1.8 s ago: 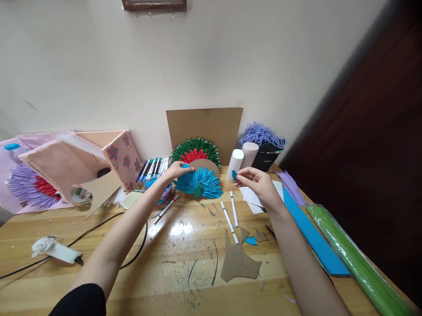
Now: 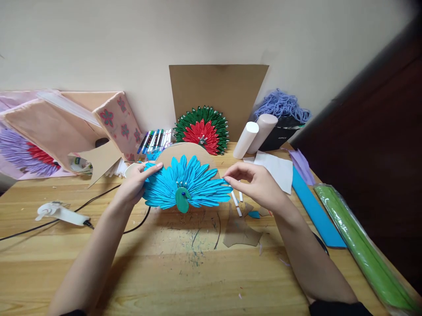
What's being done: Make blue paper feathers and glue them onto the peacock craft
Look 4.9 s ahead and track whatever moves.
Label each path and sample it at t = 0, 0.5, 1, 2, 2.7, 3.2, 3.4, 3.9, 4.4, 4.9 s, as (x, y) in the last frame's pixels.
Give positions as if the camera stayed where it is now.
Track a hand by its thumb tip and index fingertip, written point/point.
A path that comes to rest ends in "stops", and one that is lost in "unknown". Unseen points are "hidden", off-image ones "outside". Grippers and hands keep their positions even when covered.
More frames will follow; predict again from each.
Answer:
blue paper peacock on cardboard: (185, 181) (186, 181) (186, 180) (187, 180) (193, 201) stops
white hot glue gun: (61, 213) (61, 213) (61, 213) (61, 213) (61, 213) (61, 213) (61, 213) (51, 227) (49, 202) (49, 200)
left hand: (164, 166)/(163, 168) (167, 166)/(165, 167) (167, 165)/(165, 168) (168, 165)/(165, 166) (180, 188)/(179, 191) (174, 196)/(178, 191) (163, 215)/(169, 215) (72, 234)/(80, 227) (33, 237)/(31, 229) (50, 229)/(45, 225)
right hand: (226, 178)/(224, 179) (226, 180)/(221, 176) (227, 179)/(224, 173) (226, 182)/(223, 172) (246, 159)/(241, 162) (211, 175)/(205, 179) (190, 195)/(191, 198) (73, 229)/(79, 219) (57, 212)/(67, 218) (58, 210)/(62, 216)

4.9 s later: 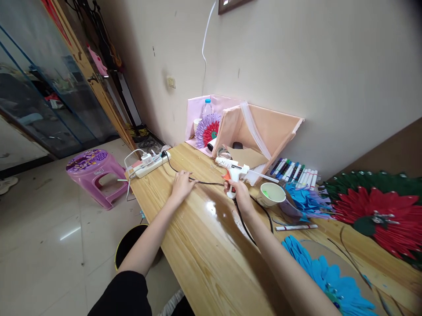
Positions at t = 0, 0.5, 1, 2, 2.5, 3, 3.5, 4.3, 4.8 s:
white hot glue gun: (233, 170) (231, 170) (242, 167) (235, 172) (231, 172) (230, 172) (231, 173) (232, 175) (237, 174)
left hand: (199, 180)/(196, 175) (204, 177)/(204, 179) (219, 179)/(218, 179) (210, 168)/(213, 166) (208, 173)/(215, 169) (206, 170)/(205, 170) (206, 170)/(208, 169) (203, 167)/(202, 172) (199, 162)/(197, 166)
right hand: (229, 180)/(224, 183) (228, 180)/(224, 185) (237, 179)/(234, 185) (234, 183)/(225, 178) (229, 183)/(222, 186) (227, 186)/(224, 191) (227, 186)/(225, 194) (228, 187)/(225, 193) (232, 185)/(226, 189)

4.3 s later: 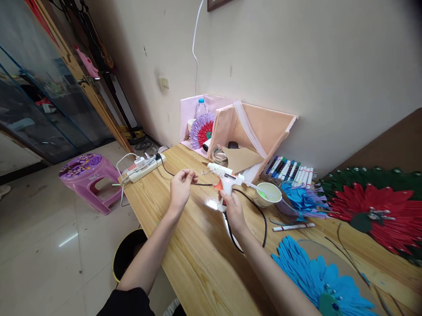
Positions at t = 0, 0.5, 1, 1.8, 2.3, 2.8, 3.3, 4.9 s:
white hot glue gun: (226, 177) (230, 177) (231, 175) (233, 172) (233, 168) (228, 168) (222, 173) (204, 179)
left hand: (196, 170)/(195, 175) (191, 166)/(190, 170) (227, 205)/(225, 207) (183, 173)/(183, 185) (213, 203)/(212, 216) (180, 176)/(184, 184) (215, 187)/(219, 190) (246, 205)/(253, 204)

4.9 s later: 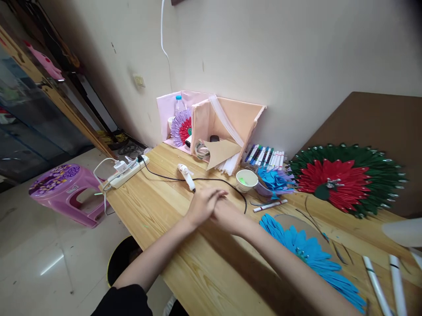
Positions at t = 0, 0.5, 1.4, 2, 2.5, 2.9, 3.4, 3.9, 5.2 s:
left hand: (224, 193)/(231, 191) (264, 190)/(273, 188) (264, 170)/(272, 166) (253, 159)/(267, 160) (249, 158)/(265, 159) (250, 156)/(266, 157) (264, 165)/(272, 161) (263, 164)/(272, 161) (254, 160)/(263, 161)
right hand: (208, 208)/(202, 202) (260, 195)/(260, 185) (290, 166)/(288, 164) (280, 174)/(271, 174) (279, 172)/(277, 165) (277, 174)/(273, 175) (271, 183)/(267, 186) (281, 159)/(279, 169) (282, 171)/(276, 169)

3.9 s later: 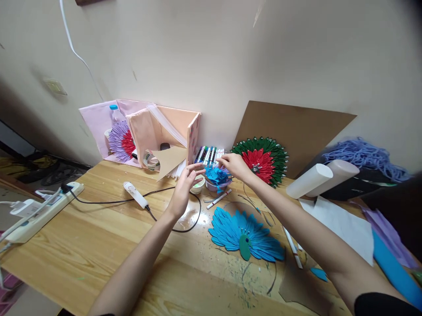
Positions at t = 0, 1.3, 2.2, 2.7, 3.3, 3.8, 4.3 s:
left hand: (194, 170)/(203, 165) (190, 167)/(199, 166) (205, 180)/(209, 178) (205, 184)/(206, 188) (202, 181)/(204, 181) (195, 179)/(194, 182) (196, 177)/(196, 177)
right hand: (217, 159)/(218, 168) (220, 169)/(215, 169) (206, 177)/(201, 176) (204, 181)/(204, 181) (207, 176)/(203, 174) (201, 178)/(195, 175) (203, 179)/(195, 175)

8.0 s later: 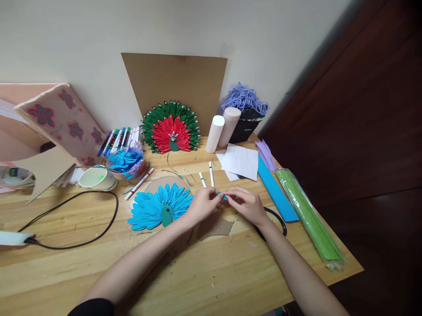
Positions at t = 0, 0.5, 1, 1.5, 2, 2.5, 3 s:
small blue paper feather: (224, 197) (225, 200) (226, 198) (225, 196) (227, 197) (229, 206) (227, 201)
left hand: (224, 194)/(223, 200) (224, 200)/(224, 202) (223, 193)/(226, 205) (227, 196)/(227, 204) (227, 197)/(227, 205) (227, 208)/(227, 212) (224, 205)/(228, 211)
right hand: (229, 197)/(223, 195) (227, 199)/(227, 199) (229, 198)/(229, 198) (229, 200)/(227, 200) (228, 200)/(230, 198) (229, 208)/(232, 204) (230, 204)/(231, 198)

